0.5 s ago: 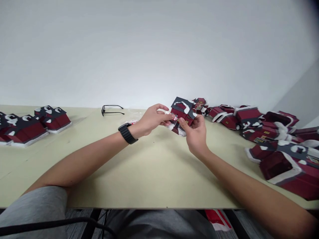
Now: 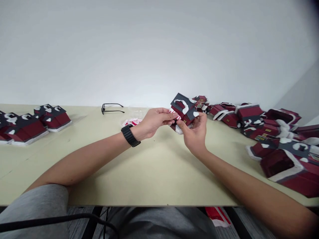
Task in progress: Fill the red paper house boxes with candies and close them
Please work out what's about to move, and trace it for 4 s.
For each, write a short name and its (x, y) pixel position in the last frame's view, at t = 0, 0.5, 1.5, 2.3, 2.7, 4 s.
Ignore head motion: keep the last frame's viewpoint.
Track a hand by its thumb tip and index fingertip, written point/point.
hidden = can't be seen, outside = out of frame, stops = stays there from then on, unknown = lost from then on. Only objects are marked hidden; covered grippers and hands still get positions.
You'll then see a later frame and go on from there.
red paper house box: (183, 112) (182, 113) (181, 114) (178, 118) (179, 118) (76, 140)
left hand: (179, 115)/(175, 117) (175, 117)/(172, 119) (179, 116)/(167, 122) (182, 121)/(178, 112) (184, 120)/(179, 112) (58, 114)/(58, 113)
right hand: (177, 119)/(191, 115) (175, 121)/(191, 116) (178, 120)/(191, 115) (181, 121)/(182, 111) (183, 120)/(183, 112) (177, 120)/(176, 113)

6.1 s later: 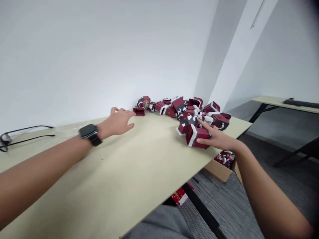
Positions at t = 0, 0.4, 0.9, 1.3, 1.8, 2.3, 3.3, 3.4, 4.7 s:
red paper house box: (198, 136) (170, 135) (171, 136) (171, 136) (171, 136) (171, 136) (165, 147) (162, 148) (113, 140)
red paper house box: (139, 111) (139, 113) (138, 119) (141, 127) stops
red paper house box: hidden (183, 130) (183, 130) (183, 130) (183, 130) (183, 130) (184, 140) (178, 143) (167, 159)
red paper house box: hidden hidden hidden hidden (156, 104) (154, 107) (148, 112) stops
left hand: (134, 124)/(136, 117) (141, 118)/(141, 98) (143, 118)/(149, 102) (146, 126)/(154, 108) (156, 102)/(152, 95) (160, 104)/(154, 104) (164, 140)/(150, 151) (161, 142)/(152, 153) (62, 157)/(60, 158)
right hand: (196, 140)/(197, 119) (165, 144)/(168, 122) (187, 111)/(188, 110) (181, 115)/(179, 113) (185, 100)/(185, 101) (178, 109)/(175, 110) (175, 150)/(166, 134) (172, 156)/(162, 138) (114, 135)/(122, 133)

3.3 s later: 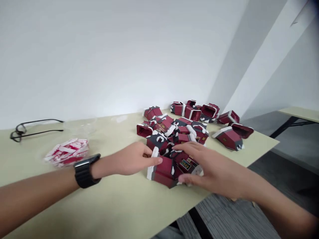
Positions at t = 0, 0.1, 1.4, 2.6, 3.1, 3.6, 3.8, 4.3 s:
red paper house box: (163, 170) (159, 170) (103, 153) (84, 166) (78, 174) (74, 178) (69, 186) outside
red paper house box: (189, 165) (181, 169) (150, 216) stops
red and white striped piece: hidden hidden hidden (91, 154) (88, 155) (78, 165) (73, 178) hidden
left hand: (165, 159)/(145, 169) (160, 161)/(147, 173) (52, 159)/(49, 160) (80, 157)/(98, 153) (79, 155)/(93, 158) (79, 171)/(88, 149) (76, 186)/(88, 153) outside/(17, 193)
right hand: (177, 176)/(168, 151) (171, 182)/(162, 155) (105, 145)/(116, 142) (85, 160)/(98, 146) (86, 156)/(93, 148) (79, 168)/(90, 154) (71, 184)/(86, 163) (73, 180)/(84, 158)

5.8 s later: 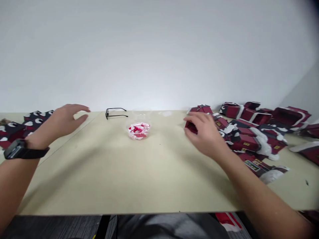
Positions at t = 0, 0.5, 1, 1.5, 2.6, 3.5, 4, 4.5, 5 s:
red paper house box: (198, 141) (181, 142) (177, 138) (174, 138) (181, 139) (178, 142) (135, 156) (51, 134) hidden
red and white striped piece: hidden hidden hidden (158, 128) (177, 126) (174, 132) hidden hidden hidden
left hand: (88, 116)/(89, 112) (134, 127)/(138, 123) (130, 129)/(130, 129) (157, 130)/(154, 133) (174, 126)/(175, 128) (173, 131)/(176, 129) (143, 156)/(146, 136) (66, 134)/(62, 123) (78, 120)/(75, 117)
right hand: (186, 128)/(184, 123) (190, 137)/(180, 126) (175, 139)/(179, 120) (174, 140)/(180, 120) (190, 135)/(176, 126) (184, 144)/(174, 122) (161, 164)/(168, 122) (164, 151)/(167, 124) (175, 135)/(174, 122)

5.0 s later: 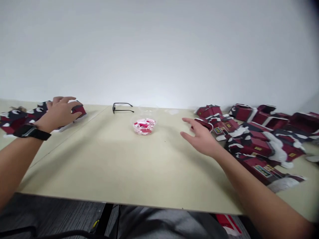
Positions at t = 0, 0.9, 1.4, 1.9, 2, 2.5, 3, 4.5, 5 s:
red paper house box: (203, 125) (181, 137) (176, 137) (180, 134) (180, 135) (179, 136) (147, 144) (59, 119) (59, 119)
red paper house box: (223, 127) (223, 127) (223, 127) (223, 127) (223, 127) (223, 127) (223, 127) (215, 131) (214, 132)
red and white striped piece: hidden hidden (163, 119) (180, 129) (181, 129) (177, 132) hidden hidden hidden
left hand: (87, 111)/(84, 108) (141, 121)/(141, 122) (163, 123)/(160, 120) (176, 128)/(174, 131) (176, 127)/(174, 132) (171, 130)/(172, 136) (152, 141)/(153, 128) (142, 122)/(145, 122) (144, 124)/(142, 125)
right hand: (182, 132)/(181, 120) (184, 133)/(186, 126) (173, 140)/(176, 134) (175, 139)/(174, 136) (175, 139)/(174, 136) (174, 141)/(173, 133) (168, 142)/(171, 134) (216, 138)/(207, 124) (212, 136)/(212, 127)

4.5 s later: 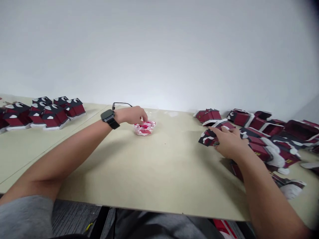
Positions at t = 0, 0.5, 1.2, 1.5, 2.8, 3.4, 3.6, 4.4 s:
red paper house box: (215, 135) (214, 136) (195, 124) (194, 124) (186, 130) (183, 134) (172, 142) (80, 122)
red and white striped piece: hidden hidden (185, 123) (185, 125) (184, 127) (179, 131) (166, 141) hidden
left hand: (143, 123)/(146, 123) (144, 125)/(143, 126) (191, 126)/(187, 126) (188, 124)/(187, 128) unknown
right hand: (216, 142)/(207, 128) (211, 140)/(212, 131) (199, 122)/(203, 121) (194, 127)/(202, 122) (194, 127)/(194, 124) (185, 133)/(187, 127) (180, 139)/(179, 130) (188, 133)/(177, 132)

